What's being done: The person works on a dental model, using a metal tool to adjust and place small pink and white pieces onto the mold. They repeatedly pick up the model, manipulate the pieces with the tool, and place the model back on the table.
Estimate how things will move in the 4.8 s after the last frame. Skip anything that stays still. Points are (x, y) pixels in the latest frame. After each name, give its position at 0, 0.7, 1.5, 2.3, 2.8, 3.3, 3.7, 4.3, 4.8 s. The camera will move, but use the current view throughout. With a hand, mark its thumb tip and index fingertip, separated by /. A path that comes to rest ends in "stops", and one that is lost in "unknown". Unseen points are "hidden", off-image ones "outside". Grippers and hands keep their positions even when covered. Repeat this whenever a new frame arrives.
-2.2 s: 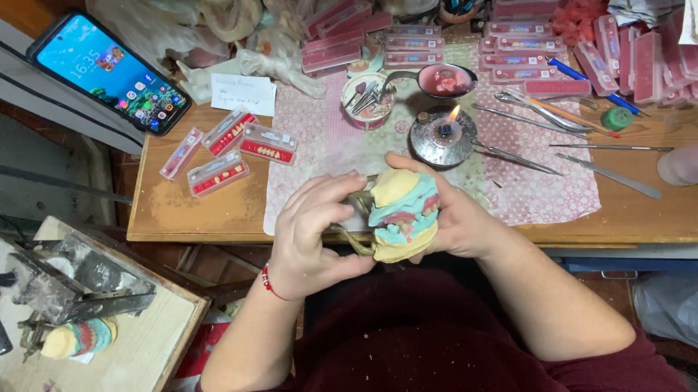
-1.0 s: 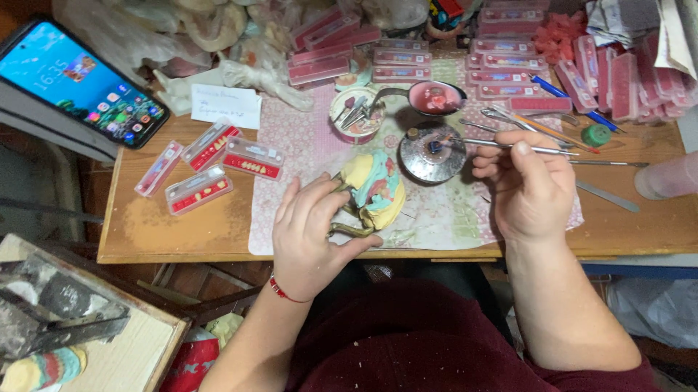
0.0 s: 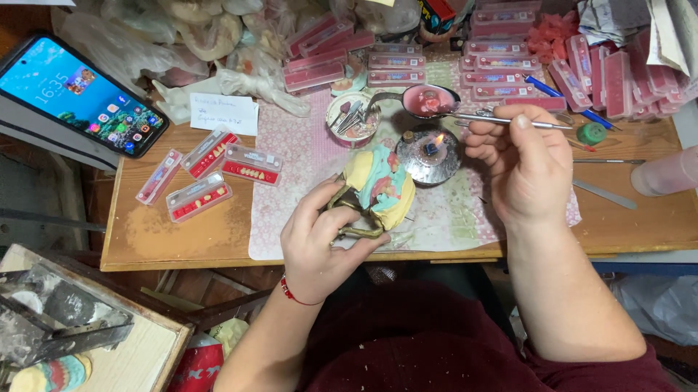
pointed metal wax knife: (504, 120) (502, 143) (461, 198) (506, 125) (494, 177) (455, 219) (512, 199) (527, 182) (497, 183)
right hand: (516, 115)/(501, 113) (519, 138)/(497, 135) (479, 199)/(464, 194) (524, 114)/(500, 117) (509, 167)/(484, 171) (460, 232)/(444, 217) (518, 202)/(503, 188) (516, 178)/(515, 162) (528, 156)/(519, 148)

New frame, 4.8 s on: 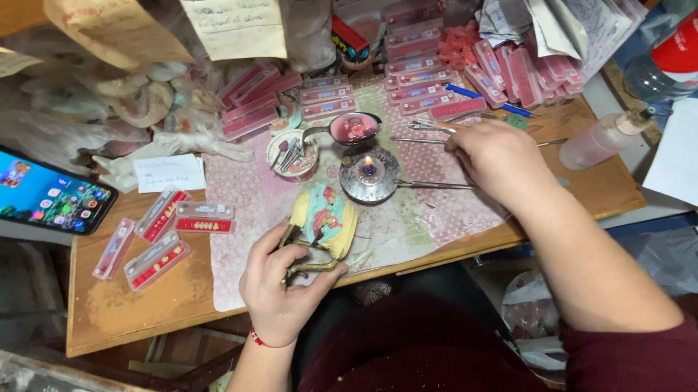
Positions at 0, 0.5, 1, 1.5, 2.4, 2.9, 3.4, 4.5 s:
long thin metal spatula: (445, 142) (438, 137) (403, 156) (390, 159) (413, 164) (412, 245) (411, 247) (418, 196)
left hand: (344, 265)/(304, 251) (343, 263)/(303, 249) (336, 261)/(300, 248) (338, 259)/(300, 249) (335, 260)/(299, 251) (326, 251)/(295, 253) (327, 253)/(297, 253) (337, 263)/(298, 251)
right hand: (460, 153)/(450, 148) (468, 150)/(463, 140) (373, 203)/(376, 187) (359, 205)/(365, 191) (368, 195)/(381, 185) (349, 237)/(366, 240) (348, 234)/(366, 238) (362, 208)/(373, 207)

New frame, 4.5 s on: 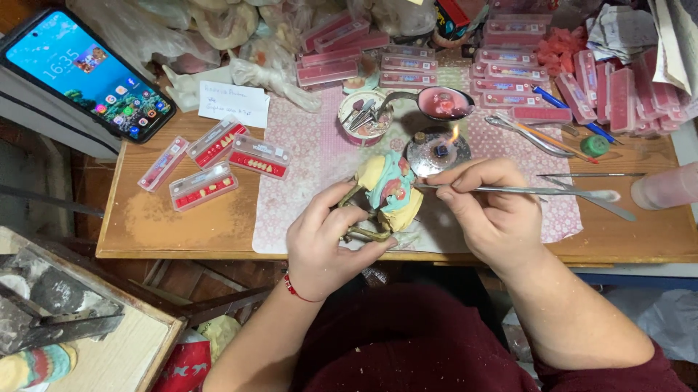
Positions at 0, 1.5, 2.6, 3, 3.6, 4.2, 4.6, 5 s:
dental model on brass articulator: (383, 195) (295, 181) (328, 199) (402, 276) (394, 244) (380, 235) stops
long thin metal spatula: (515, 191) (509, 140) stops
left hand: (396, 238)/(361, 215) (324, 222)/(279, 216) (345, 239)/(311, 222) (380, 329)/(362, 281) (380, 261)/(368, 195) (375, 243)/(364, 191) stops
right hand: (445, 189)/(458, 190) (436, 220)/(432, 222) (597, 307)/(618, 339) (439, 314)/(474, 215) (393, 288)/(416, 196) (382, 266)/(395, 197) (382, 266)/(394, 198) (378, 269)/(395, 203)

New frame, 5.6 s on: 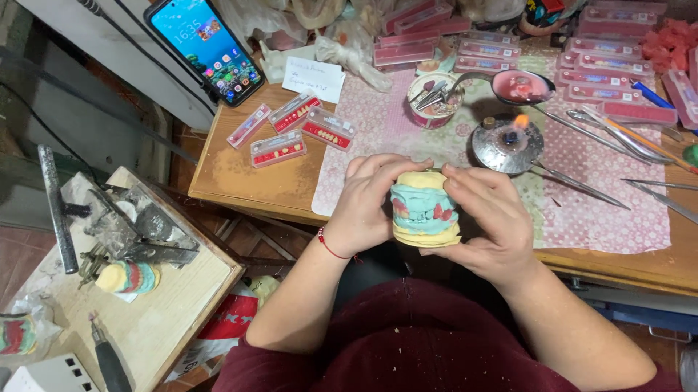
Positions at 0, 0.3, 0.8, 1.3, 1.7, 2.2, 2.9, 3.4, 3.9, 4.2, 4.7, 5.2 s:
dental model on brass articulator: (423, 208) (420, 214) (422, 215) (411, 194) (407, 196) (401, 179) (397, 172) (405, 175) (413, 177) (415, 186) (409, 191) (409, 191)
pointed metal wax knife: (581, 186) (581, 186) (581, 186) (581, 186) (581, 186) (581, 186) (573, 183) (553, 199) (605, 156) (587, 157) (534, 191) (531, 196)
left hand: (419, 219)/(421, 166) (418, 214)/(423, 169) (421, 209)/(426, 171) (405, 225)/(400, 162) (388, 178)/(406, 135) (397, 155)/(395, 122) (417, 150)/(388, 114) (431, 145)/(408, 113) (447, 141)/(434, 114) (454, 150)/(450, 124) (450, 168)/(452, 145) (449, 170)/(450, 147)
right hand: (417, 249)/(448, 184) (413, 251)/(445, 193) (416, 255)/(445, 195) (429, 220)/(448, 191) (426, 220)/(443, 199) (428, 220)/(438, 208) (575, 190)/(586, 189) (545, 193)/(571, 168) (595, 139)/(565, 134) (585, 147)/(556, 132) (495, 174)/(516, 182) (491, 174)/(513, 183)

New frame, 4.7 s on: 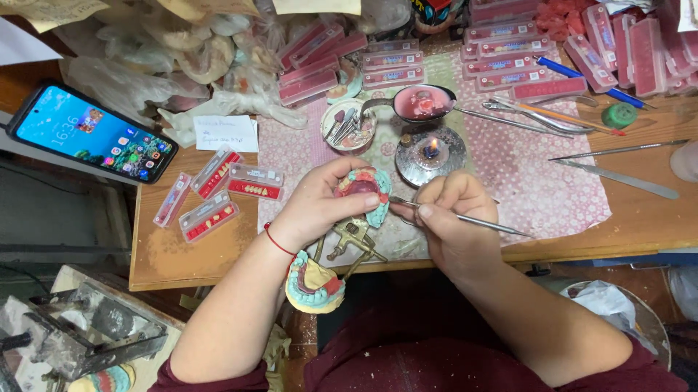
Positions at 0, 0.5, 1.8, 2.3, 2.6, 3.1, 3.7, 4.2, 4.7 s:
pointed metal wax knife: (460, 217) (459, 221) (432, 239) (472, 232) (400, 223) (392, 269) (503, 123) (436, 236) (492, 221)
left hand: (380, 203)/(378, 176) (380, 206)/(376, 179) (382, 206)/(377, 177) (372, 202)/(374, 175) (368, 204)/(373, 178) (365, 203)/(371, 177) (367, 201)/(371, 180) stops
right hand: (418, 209)/(442, 209) (416, 208)/(441, 210) (390, 220)/(416, 233) (415, 217)/(429, 216) (386, 208)/(387, 214) (361, 254)/(366, 247) (464, 84)/(487, 95) (393, 206)/(423, 218) (464, 184)/(450, 165)

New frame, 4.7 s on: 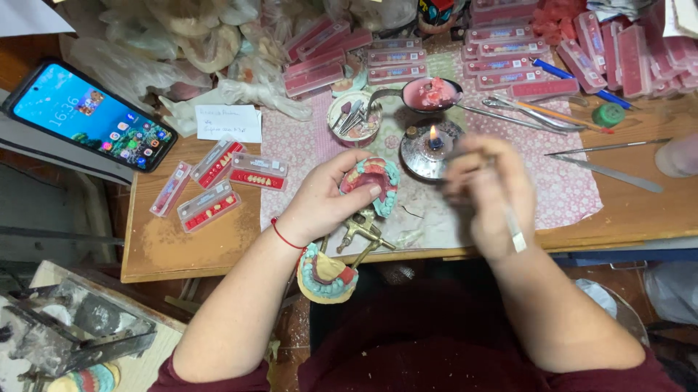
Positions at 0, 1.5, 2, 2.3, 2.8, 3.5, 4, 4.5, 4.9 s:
dental model on brass articulator: (356, 229) (355, 222) (352, 223) (352, 223) (354, 224) (343, 203) (335, 195) (329, 192) (329, 192)
pointed metal wax knife: (504, 201) (433, 230) (423, 235) (427, 229) (554, 167) (589, 126) (492, 146) hidden hidden
left hand: (380, 191)/(382, 164) (381, 179)/(379, 158) (383, 178)/(382, 159) (383, 178)/(380, 160) (379, 179)/(379, 164) (349, 171)/(340, 138) (322, 185)/(288, 138) (222, 209)/(227, 186) (241, 258)/(203, 210)
right hand: (477, 165)/(461, 150) (402, 199)/(418, 212) (397, 197)/(409, 215) (399, 193)/(416, 207) (499, 137)/(527, 144) (532, 138)/(532, 100) (509, 153)/(504, 145) (519, 217)/(532, 228) (253, 362)/(246, 326)

